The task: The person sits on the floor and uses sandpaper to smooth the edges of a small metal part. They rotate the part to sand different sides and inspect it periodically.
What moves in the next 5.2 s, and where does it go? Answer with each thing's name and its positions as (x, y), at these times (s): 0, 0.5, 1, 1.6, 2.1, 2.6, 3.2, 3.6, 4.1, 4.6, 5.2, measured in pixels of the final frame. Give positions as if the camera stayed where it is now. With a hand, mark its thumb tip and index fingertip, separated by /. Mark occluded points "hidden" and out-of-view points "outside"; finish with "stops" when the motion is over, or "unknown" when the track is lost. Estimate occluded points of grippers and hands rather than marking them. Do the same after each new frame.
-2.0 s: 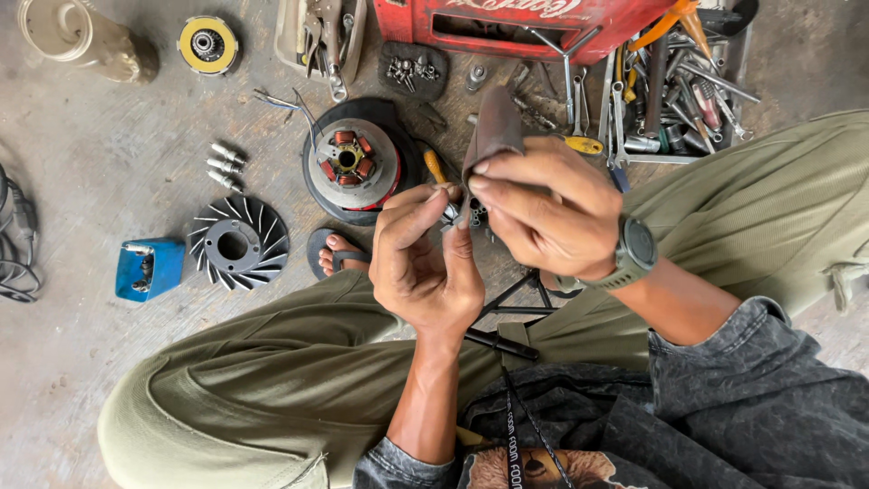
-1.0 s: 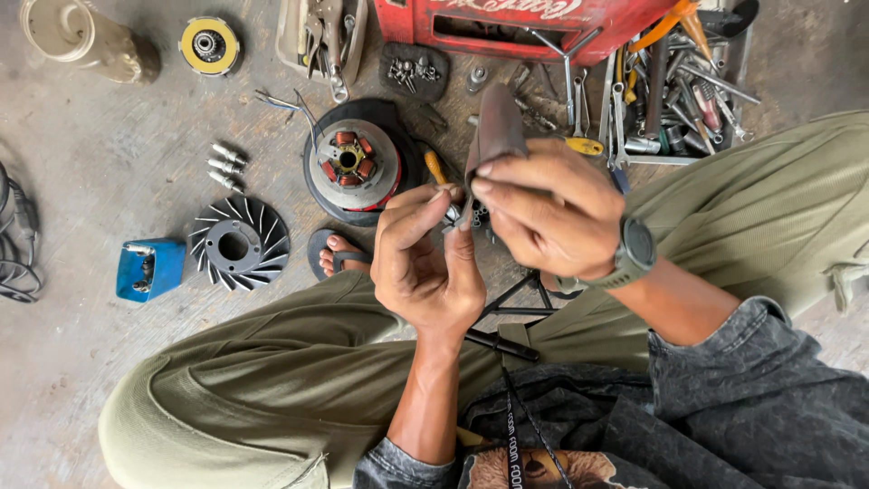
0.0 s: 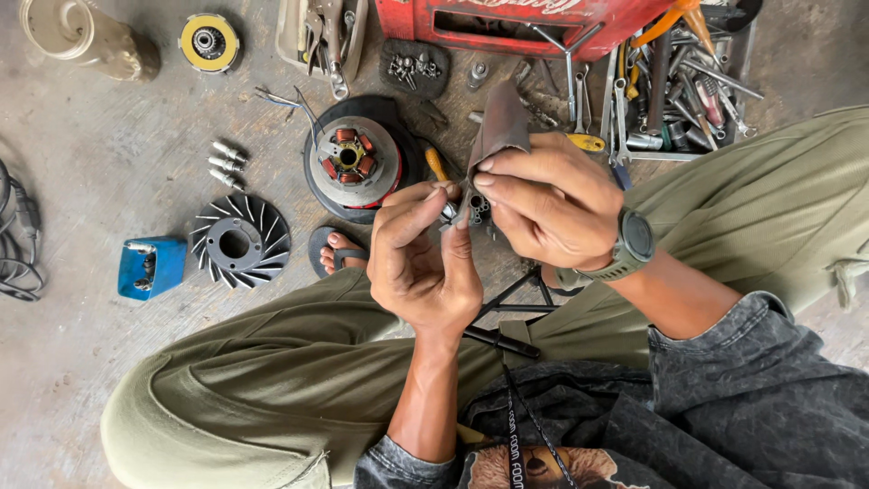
right hand: (495, 181)/(481, 182) (494, 178)/(481, 182) (498, 175)/(482, 180) (498, 185)/(478, 189) (499, 185)/(481, 192) (499, 182)/(484, 187) (493, 196)/(475, 206) (499, 180)/(483, 185) (497, 175)/(482, 183) (496, 180)/(478, 185) (493, 186)/(476, 192)

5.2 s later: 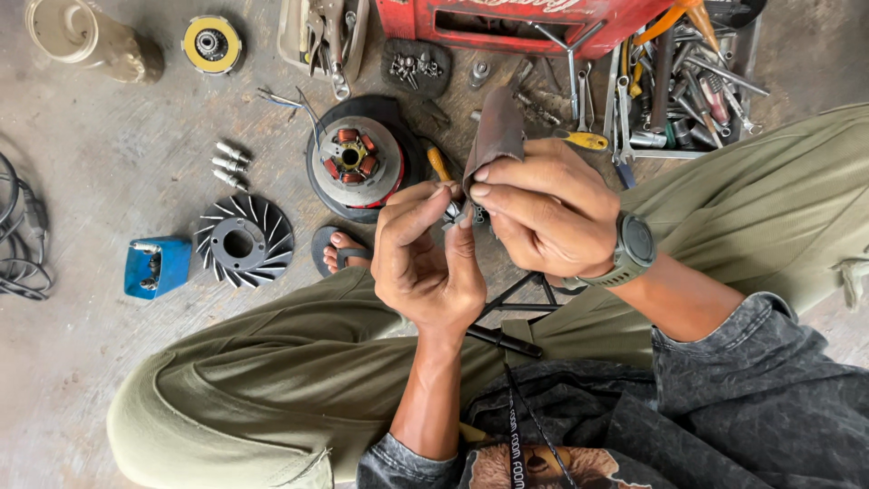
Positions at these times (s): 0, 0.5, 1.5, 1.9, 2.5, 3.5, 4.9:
folded brown sandpaper: (496, 133) (533, 103) (515, 226) (527, 134) (494, 144) (487, 141) (481, 136)
left hand: (462, 209)/(445, 194) (462, 218)/(446, 206) (435, 222)/(432, 216) (429, 225)/(422, 217) (451, 220)/(447, 206) (458, 222)/(454, 197) (458, 226)/(452, 202)
right hand: (492, 187)/(475, 193) (557, 146)/(555, 135) (469, 223)/(452, 207) (508, 162)/(485, 146) (511, 173)/(500, 160) (503, 193)/(506, 179) (493, 197)/(482, 178)

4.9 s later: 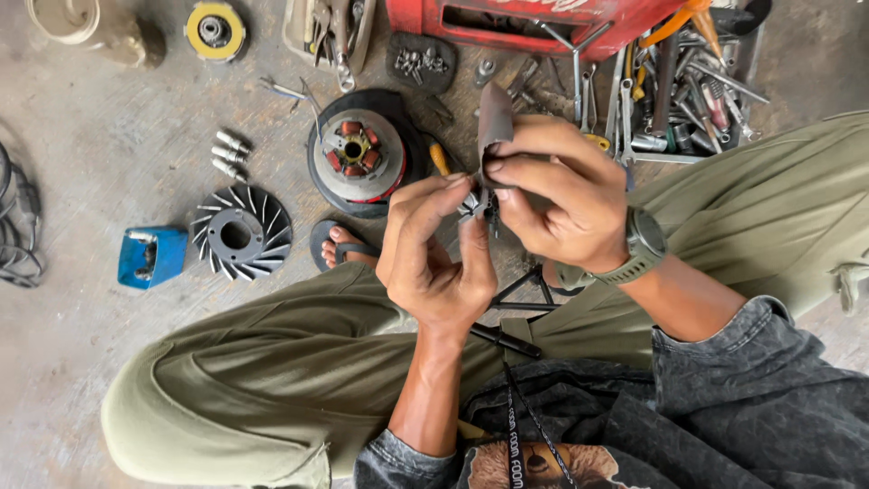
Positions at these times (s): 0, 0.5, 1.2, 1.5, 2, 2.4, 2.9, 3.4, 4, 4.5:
folded brown sandpaper: (494, 125) (494, 123) (496, 138) (502, 124) (498, 131) (495, 145) (507, 113) (516, 136) (515, 131) (521, 122)
left hand: (469, 214)/(463, 190) (471, 213)/(464, 190) (474, 218)/(466, 194) (472, 218)/(467, 192) (474, 218)/(466, 194) (473, 219)/(465, 195) (469, 221)/(461, 205) (469, 215)/(453, 205) (474, 216)/(464, 201) (472, 214)/(465, 202)
right hand: (504, 187)/(494, 168) (507, 191)/(496, 168) (506, 202)/(497, 185) (514, 195)/(500, 173) (506, 190)/(502, 179) (513, 227)/(492, 197) (517, 174)/(507, 155) (513, 202)/(502, 197) (503, 193)/(497, 182) (510, 189)/(498, 173)

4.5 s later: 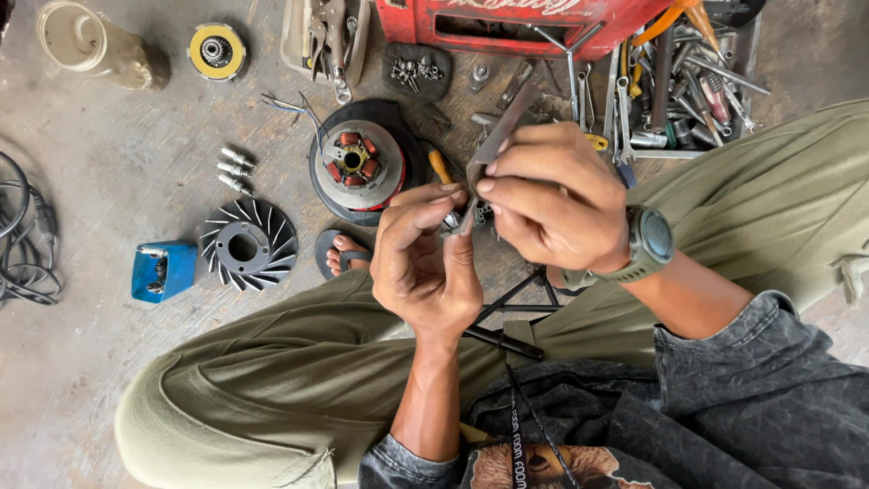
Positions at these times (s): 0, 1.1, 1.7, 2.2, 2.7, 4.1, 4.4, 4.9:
folded brown sandpaper: (501, 133) (492, 154) (494, 143) (496, 148) (488, 176) (476, 147) stops
small flanged metal part: (459, 219) (449, 219) (452, 220) (455, 218) (451, 201) (456, 208) (453, 209) (454, 215)
left hand: (457, 224)/(450, 212) (453, 227)/(443, 209) (452, 225)/(444, 210) (455, 223)/(447, 209) (444, 216)/(436, 195) (455, 215)/(442, 197) stops
right hand: (493, 198)/(482, 182) (490, 230)/(471, 213) (494, 199)/(477, 192) (490, 198)/(482, 199) (501, 170)/(485, 115) (487, 180)/(473, 180) (477, 207)/(472, 199) (487, 216)/(471, 199)

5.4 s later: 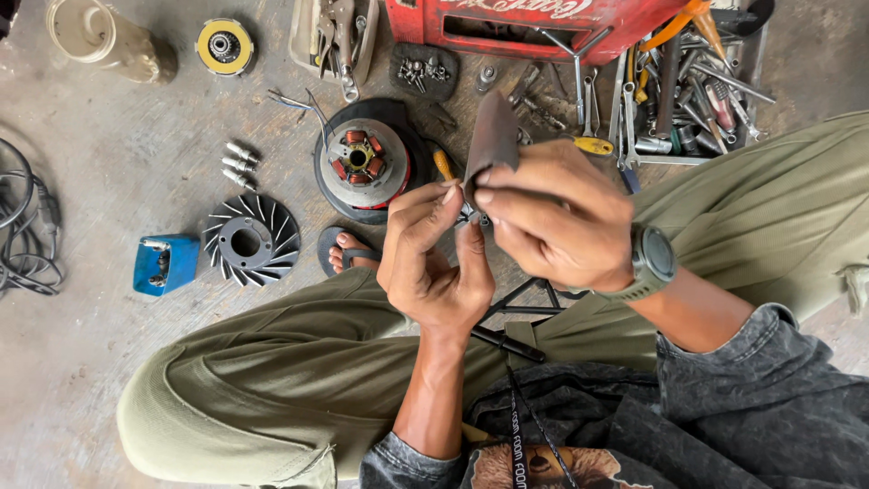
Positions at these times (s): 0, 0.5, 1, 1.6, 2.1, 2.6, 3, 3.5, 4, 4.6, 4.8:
right hand: (494, 203)/(480, 196) (492, 192)/(486, 189) (494, 188)/(487, 182) (499, 213)/(485, 202) (499, 220)/(490, 206) (496, 218)/(487, 206) (494, 195)/(492, 197) (495, 203)/(491, 199) (494, 207)/(490, 199) (502, 204)/(486, 213) (501, 199)/(487, 210)

